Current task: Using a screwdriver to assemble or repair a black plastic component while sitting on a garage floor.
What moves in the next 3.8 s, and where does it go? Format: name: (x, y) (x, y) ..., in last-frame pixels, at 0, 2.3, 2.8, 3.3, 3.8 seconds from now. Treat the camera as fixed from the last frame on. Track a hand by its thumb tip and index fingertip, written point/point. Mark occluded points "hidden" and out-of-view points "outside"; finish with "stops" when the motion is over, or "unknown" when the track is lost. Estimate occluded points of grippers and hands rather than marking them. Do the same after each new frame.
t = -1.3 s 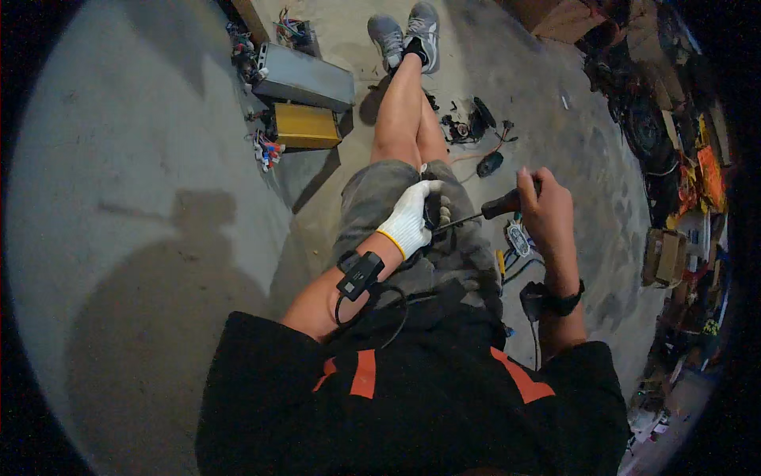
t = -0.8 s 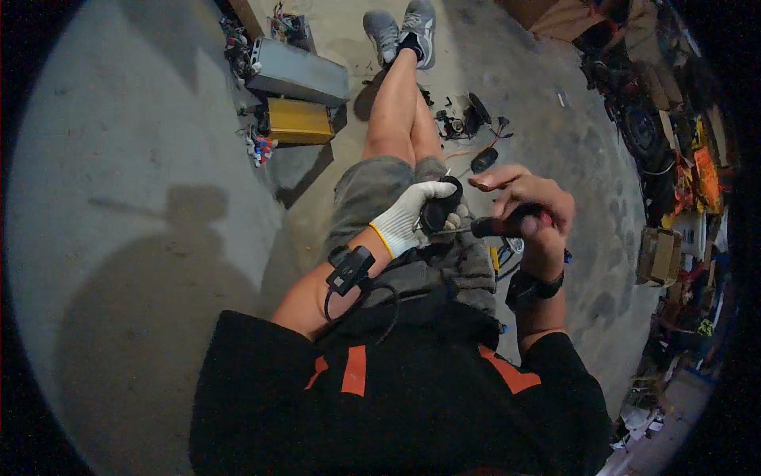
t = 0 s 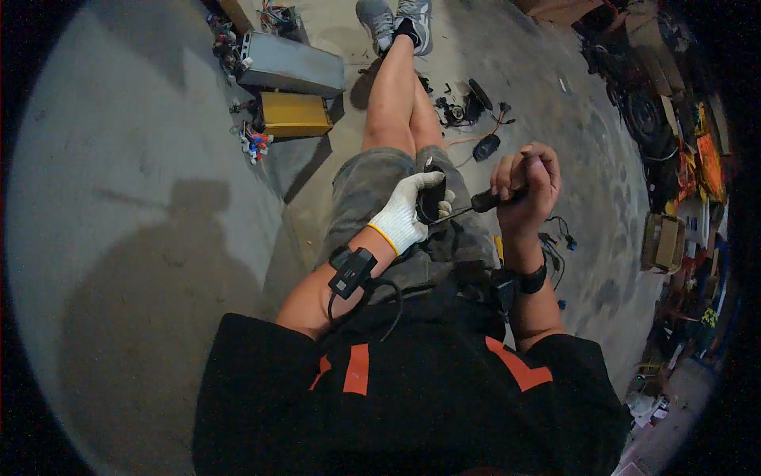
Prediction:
black oval plastic display unit with cable: (430, 199) (385, 150) (389, 150) (388, 155) (392, 159)
left hand: (436, 174)/(442, 183) (370, 130)/(404, 133) (373, 130)/(404, 133) (368, 131)/(408, 136) (371, 132)/(410, 135)
right hand: (536, 158)/(523, 151) (415, 204)/(421, 200) (404, 205)/(407, 198) (408, 198)/(409, 191) (415, 190)/(416, 186)

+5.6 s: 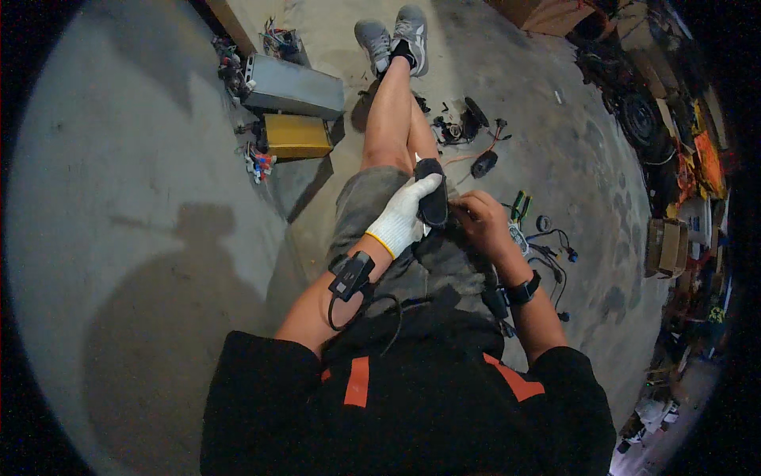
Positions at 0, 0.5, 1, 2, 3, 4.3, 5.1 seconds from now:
screwdriver with black and red handle: hidden hidden hidden hidden hidden (521, 195) (494, 190)
left hand: (433, 177)/(439, 175) (441, 184)/(446, 179) (444, 190)/(447, 178) (442, 183)/(443, 172) (447, 194)/(452, 186) (438, 185)/(447, 189) (442, 189)/(450, 191)
right hand: (458, 211)/(455, 202) (463, 216)/(458, 210) (461, 223)/(454, 213) (463, 216)/(459, 204) (460, 224)/(461, 215) (528, 187)/(562, 152) (500, 180)/(530, 143)

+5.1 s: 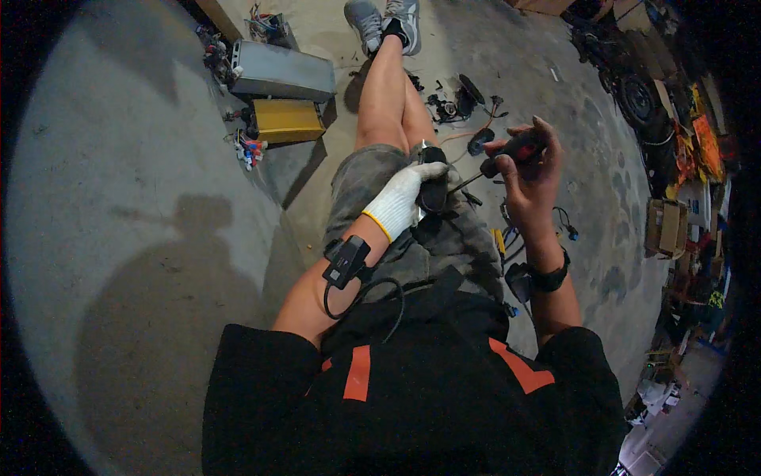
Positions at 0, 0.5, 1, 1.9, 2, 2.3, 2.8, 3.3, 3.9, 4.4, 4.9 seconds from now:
screwdriver with black and red handle: (495, 165) (479, 161) (482, 165) (482, 166) (480, 167) (479, 164) (478, 170) (473, 164) (476, 162) (472, 165) (480, 162)
right hand: (501, 155)/(531, 117) (502, 138)/(502, 108) (508, 143)/(509, 110) (511, 147)/(505, 120) (509, 149)/(500, 121) (502, 149)/(499, 115) (498, 154)/(496, 123) (495, 146)/(490, 113) (488, 144)/(495, 110) (489, 147)/(489, 117) (495, 138)/(498, 113)

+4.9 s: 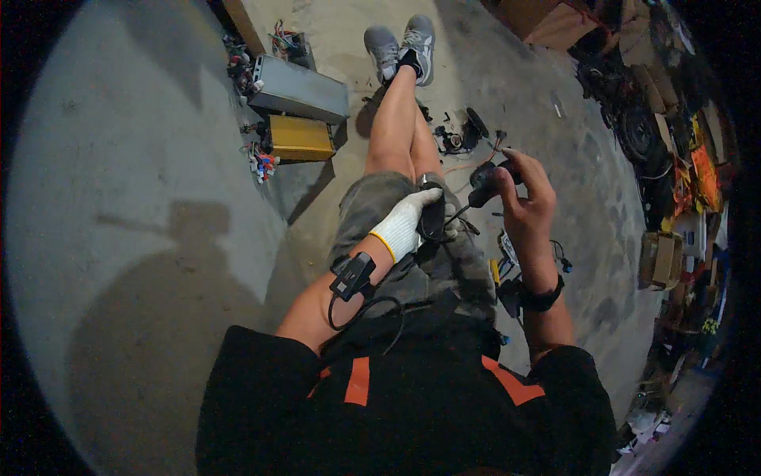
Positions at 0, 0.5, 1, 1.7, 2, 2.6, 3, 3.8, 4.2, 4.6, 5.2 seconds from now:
black oval plastic display unit with cable: (433, 213) (431, 213) (430, 213) (427, 219) (428, 215) (431, 217) (427, 221) (426, 208) (403, 197) (397, 196) (397, 194)
screwdriver with black and red handle: (482, 195) (472, 194) (472, 196) (472, 195) (468, 208) (472, 205) (469, 205) (546, 221) (460, 229) (432, 235) (442, 241)
left hand: (434, 190)/(443, 200) (435, 189)/(444, 198) (435, 189)/(444, 201) (431, 192)/(441, 205) (433, 189)/(442, 200) (440, 191)/(450, 198) (434, 195)/(443, 202) (427, 183)/(437, 185) (399, 171)/(416, 172) (387, 174)/(409, 176) (384, 173)/(408, 177)
right hand: (496, 174)/(501, 151) (489, 179)/(493, 148) (488, 183)/(485, 149) (485, 175)/(492, 154) (479, 203)/(481, 175) (466, 203)/(459, 198) (476, 172)/(471, 174) (563, 190)/(558, 197) (452, 231)/(458, 229) (426, 235)/(433, 232) (408, 227)/(412, 223)

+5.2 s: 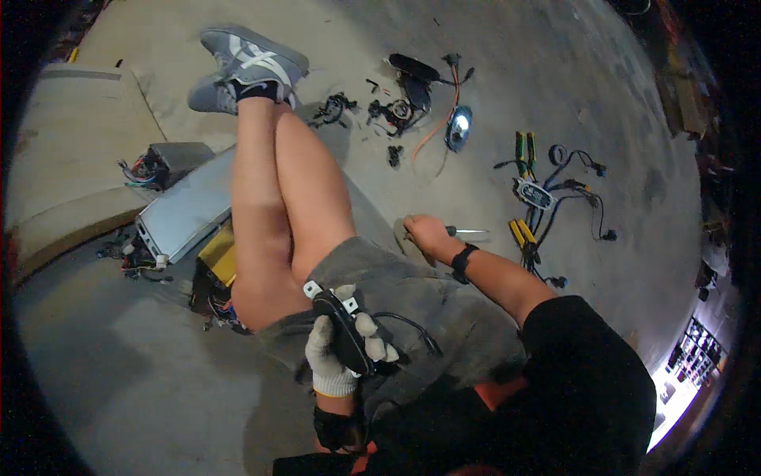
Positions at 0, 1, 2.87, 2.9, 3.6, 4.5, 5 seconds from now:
black oval plastic display unit with cable: (342, 333) (353, 320) (381, 301) (381, 299) (394, 285) (388, 307) (388, 303)
left hand: (313, 322)/(348, 286) (327, 300)/(358, 279) (322, 282)/(372, 257) (324, 280)/(375, 255) (340, 271)/(394, 246) (330, 302)/(381, 263) (341, 296)/(385, 265)
right hand: (407, 236)/(409, 229) (443, 217)/(446, 212) (401, 278)/(403, 268) (401, 277)/(403, 267) (403, 279)/(408, 267) stops

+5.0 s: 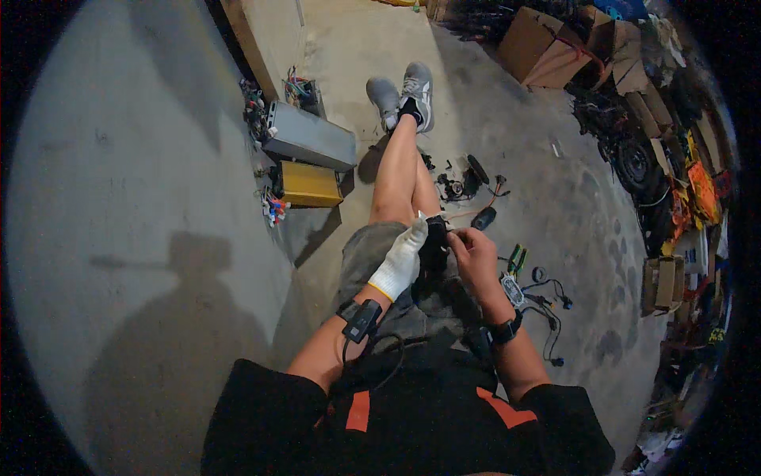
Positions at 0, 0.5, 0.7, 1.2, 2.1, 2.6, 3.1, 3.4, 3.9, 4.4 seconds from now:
left hand: (418, 219)/(444, 225) (422, 217)/(449, 226) (426, 218)/(450, 231) (427, 216)/(447, 230) (427, 220)/(444, 232) (429, 228)/(446, 238) (432, 230)/(448, 238) stops
right hand: (451, 237)/(455, 237) (451, 239)/(460, 237) (453, 241)/(463, 239) (450, 244)/(456, 233) (458, 252)/(458, 245) (458, 252)/(459, 242) (459, 254)/(459, 247) (459, 256)/(459, 248) stops

